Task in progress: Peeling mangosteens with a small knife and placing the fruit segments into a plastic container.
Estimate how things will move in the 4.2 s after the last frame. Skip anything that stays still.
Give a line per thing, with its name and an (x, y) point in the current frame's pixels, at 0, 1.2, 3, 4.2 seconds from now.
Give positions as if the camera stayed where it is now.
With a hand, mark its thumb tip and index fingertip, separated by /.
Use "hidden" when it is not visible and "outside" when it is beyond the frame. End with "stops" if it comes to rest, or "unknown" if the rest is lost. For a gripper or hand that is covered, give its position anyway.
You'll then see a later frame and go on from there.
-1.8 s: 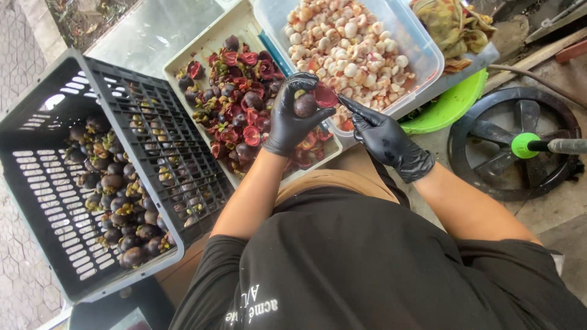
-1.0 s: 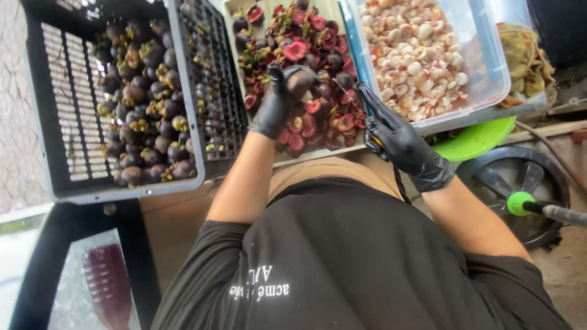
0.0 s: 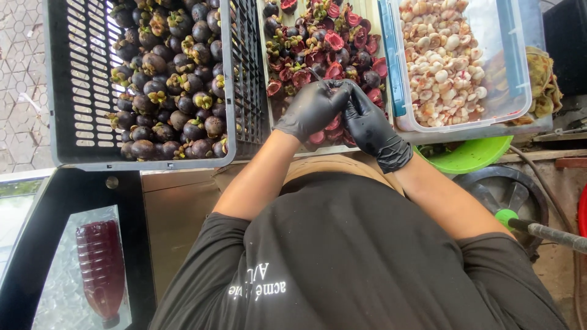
small knife with yellow handle: (341, 103) (350, 96) (365, 86) (429, 110)
dark purple mangosteen: (336, 93) (343, 92) (320, 70) (400, 58)
left hand: (349, 89)/(347, 94) (343, 101)/(347, 81) (305, 65)/(322, 59) (392, 54)/(403, 49)
right hand: (343, 101)/(335, 84) (350, 90)/(342, 82) (367, 88)/(361, 71) (438, 93)/(412, 84)

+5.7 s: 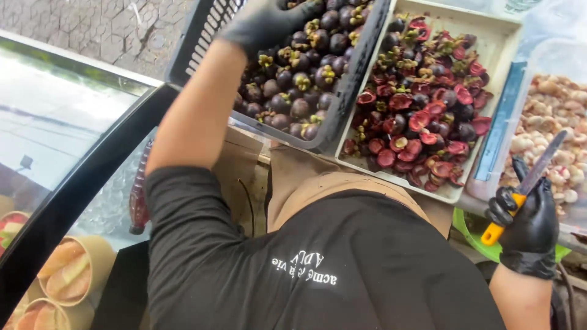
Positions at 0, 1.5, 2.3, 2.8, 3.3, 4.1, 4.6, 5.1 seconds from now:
small knife with yellow handle: (523, 190) (466, 181) (458, 152) (456, 148) (448, 148) (437, 133) (464, 155) (513, 183)
brownish purple mangosteen: hidden (344, 18) (456, 117) (463, 121) (451, 114) (406, 97) (443, 103) (489, 128)
left hand: (312, 12)/(307, 3) (338, 10)/(347, 25) (474, 135)/(468, 99) (462, 122)/(467, 100) (453, 123)/(458, 94) (405, 92)/(417, 94) (438, 106)/(453, 91) (485, 135)/(502, 118)
right hand: (543, 180)/(515, 167) (481, 163)/(466, 140) (468, 139)/(478, 108) (469, 134)/(478, 108) (458, 127)/(462, 103) (444, 125)/(442, 110) (462, 169)/(469, 143) (509, 179)/(517, 159)

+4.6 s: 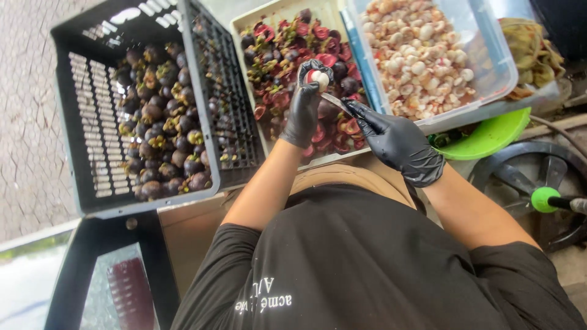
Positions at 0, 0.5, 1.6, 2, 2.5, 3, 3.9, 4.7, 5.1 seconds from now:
small knife with yellow handle: (353, 114) (405, 110) (410, 112) (394, 106) (405, 120) (412, 97) (466, 135) (409, 116) (397, 123)
brownish purple mangosteen: (317, 80) (368, 74) (335, 73) (357, 73) (400, 59) (386, 64) hidden hidden hidden
left hand: (315, 86)/(318, 65) (368, 82)/(372, 59) (339, 82)/(350, 59) (356, 86)/(366, 60) (396, 66)/(404, 48) (383, 62)/(391, 48) (363, 34)/(350, 15) (245, 177)/(246, 147) (249, 162)/(258, 139)
right hand: (361, 126)/(349, 103) (400, 109)/(394, 90) (416, 122)/(412, 92) (393, 118)/(382, 87) (411, 106)/(401, 87) (424, 106)/(416, 86) (463, 124)/(457, 106) (413, 127)/(403, 108) (402, 136)/(400, 117)

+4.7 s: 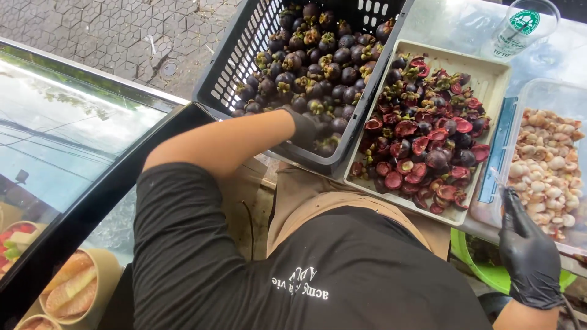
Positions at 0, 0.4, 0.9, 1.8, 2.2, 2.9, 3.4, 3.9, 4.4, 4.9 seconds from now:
small knife with yellow handle: (507, 204) (489, 202) (493, 200) (453, 175) (460, 170) (454, 163) (470, 165) (522, 201) (514, 214) (528, 190)
purple mangosteen with green cap: hidden hidden (320, 65) (461, 137) (454, 140) (455, 145) (453, 144) (494, 157) (499, 173) (473, 151)
left hand: (316, 152)/(333, 130) (328, 143)/(350, 131) (325, 95)/(326, 77) (458, 137)/(466, 111) (468, 156)/(468, 126) (457, 151)/(462, 135) (453, 157)/(466, 122) (493, 177)/(518, 147) (504, 186)/(524, 176) (491, 137)/(489, 145)
right hand: (504, 214)/(506, 193) (488, 215)/(493, 199) (491, 211)/(495, 193) (459, 168)/(469, 139) (461, 157)/(467, 131) (467, 158)/(470, 134) (482, 153)/(467, 178) (516, 217)/(528, 192) (510, 230)/(512, 212) (506, 198)/(533, 177)

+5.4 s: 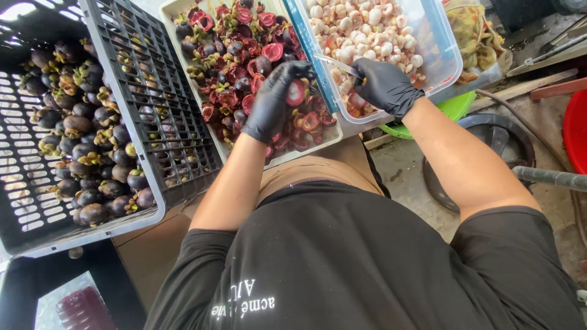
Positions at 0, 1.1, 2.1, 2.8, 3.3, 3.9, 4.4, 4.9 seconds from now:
small knife with yellow handle: (353, 72) (351, 101) hidden (300, 85) (317, 104) (357, 90) (383, 95) (323, 111)
purple mangosteen with green cap: (294, 92) hidden hidden (245, 68) (267, 86) (322, 57) (314, 66) (255, 78)
left hand: (288, 68)/(303, 66) (312, 85)/(323, 78) (311, 59)/(308, 35) (251, 88)/(243, 45) (286, 103)/(268, 63) (339, 74)/(332, 42) (301, 44)/(321, 29) (234, 66)/(241, 44)
right hand: (358, 83)/(359, 74) (355, 114)/(354, 108) (316, 72)/(311, 56) (318, 110)/(299, 83) (335, 122)/(321, 98) (359, 103)/(346, 81) (385, 105)/(390, 73) (338, 127)/(329, 101)

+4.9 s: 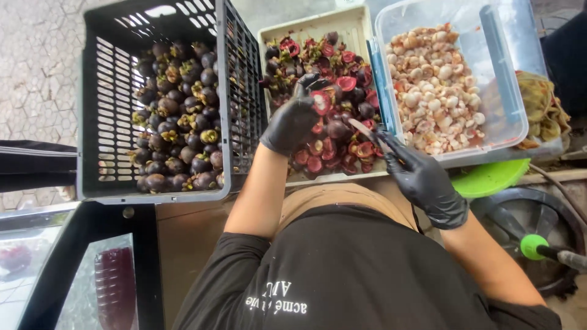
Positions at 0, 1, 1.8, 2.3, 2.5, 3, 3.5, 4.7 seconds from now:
small knife with yellow handle: (379, 141) (385, 142) (382, 138) (383, 139) (381, 137) (426, 150) (431, 153) (422, 141)
purple mangosteen with green cap: (319, 102) (353, 115) (351, 114) (356, 114) (358, 112) (398, 93) (404, 97) hidden
left hand: (305, 89)/(314, 72) (338, 102)/(360, 86) (351, 109)/(355, 93) (345, 101)/(355, 94) (346, 97)/(358, 92) (399, 92)/(403, 82) (400, 86)/(409, 78) unknown
right hand: (390, 159)/(386, 133) (395, 158)/(384, 133) (394, 157)/(380, 132) (388, 151)/(377, 128) (386, 151)/(376, 130) (434, 139)/(416, 132) (438, 143)/(427, 125) (402, 147)/(409, 117)

